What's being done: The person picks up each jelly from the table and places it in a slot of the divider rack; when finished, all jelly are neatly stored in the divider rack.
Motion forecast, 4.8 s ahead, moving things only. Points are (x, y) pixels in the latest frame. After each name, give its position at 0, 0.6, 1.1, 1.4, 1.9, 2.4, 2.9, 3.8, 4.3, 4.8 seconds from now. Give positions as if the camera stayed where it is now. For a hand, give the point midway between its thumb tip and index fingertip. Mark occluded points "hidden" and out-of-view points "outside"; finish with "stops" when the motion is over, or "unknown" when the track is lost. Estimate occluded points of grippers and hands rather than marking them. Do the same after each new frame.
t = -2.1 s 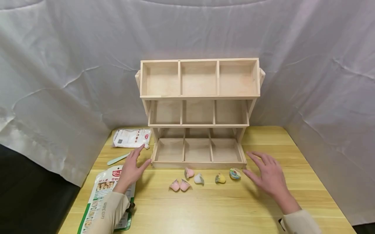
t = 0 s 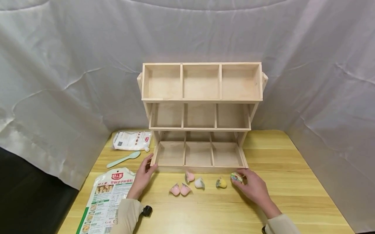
yellow jelly cup: (236, 178) (237, 178) (237, 178) (237, 178) (238, 176) (230, 169) (212, 159) (174, 144) (165, 146) (165, 148)
right hand: (235, 176) (235, 177) (235, 177) (235, 176) (237, 174) (228, 166) (209, 157) (171, 144) (164, 146) (165, 149)

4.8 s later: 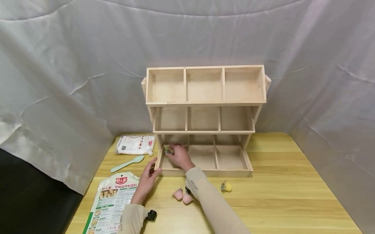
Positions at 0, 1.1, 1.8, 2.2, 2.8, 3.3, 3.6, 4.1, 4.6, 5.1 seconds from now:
yellow jelly cup: (226, 187) (226, 187) (226, 187) (226, 187) (226, 187) (226, 186) (226, 185) (226, 185) (226, 183) (225, 178)
right hand: (168, 152) (169, 151) (187, 152) (211, 163) (225, 178) (223, 181) (223, 182) (222, 182) (223, 181) (223, 175)

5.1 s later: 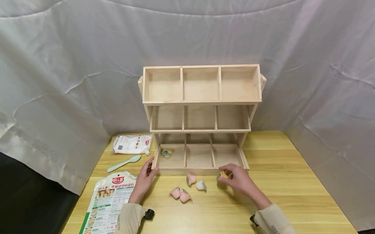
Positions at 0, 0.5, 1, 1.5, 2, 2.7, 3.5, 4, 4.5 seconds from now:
yellow jelly cup: (222, 176) (219, 170) (215, 165) (212, 160) (211, 155) (197, 155) (187, 156) (184, 156) (181, 153)
right hand: (220, 174) (217, 168) (214, 164) (212, 160) (211, 155) (196, 155) (187, 155) (182, 155) (179, 153)

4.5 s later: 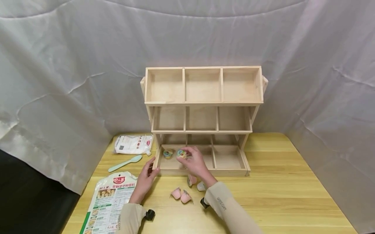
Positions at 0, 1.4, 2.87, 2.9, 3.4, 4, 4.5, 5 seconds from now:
yellow jelly cup: (182, 154) (179, 156) (178, 160) stops
right hand: (180, 154) (177, 157) (176, 160) (176, 160) (176, 160) (175, 161) (181, 156) (189, 163)

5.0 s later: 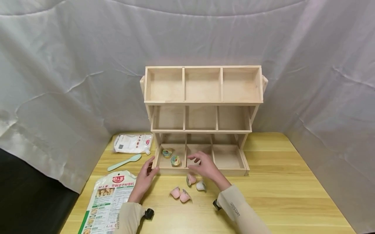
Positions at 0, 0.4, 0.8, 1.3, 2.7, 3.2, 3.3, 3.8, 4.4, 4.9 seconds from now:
pink jelly cup: (191, 179) (191, 179) (191, 180) (191, 181) (190, 180) (190, 175) (190, 175) (190, 171) (192, 164) (194, 155)
right hand: (189, 162) (190, 173) (190, 178) (190, 180) (189, 179) (188, 174) (188, 174) (189, 171) (191, 164) (193, 155)

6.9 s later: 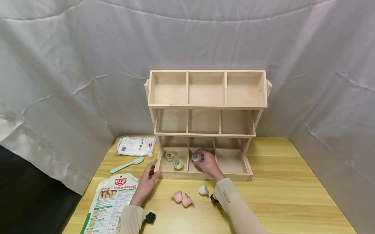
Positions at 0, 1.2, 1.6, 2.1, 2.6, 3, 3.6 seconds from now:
right hand: (196, 157) (196, 157) (197, 155) (197, 160) (191, 183) (187, 193) (186, 199)

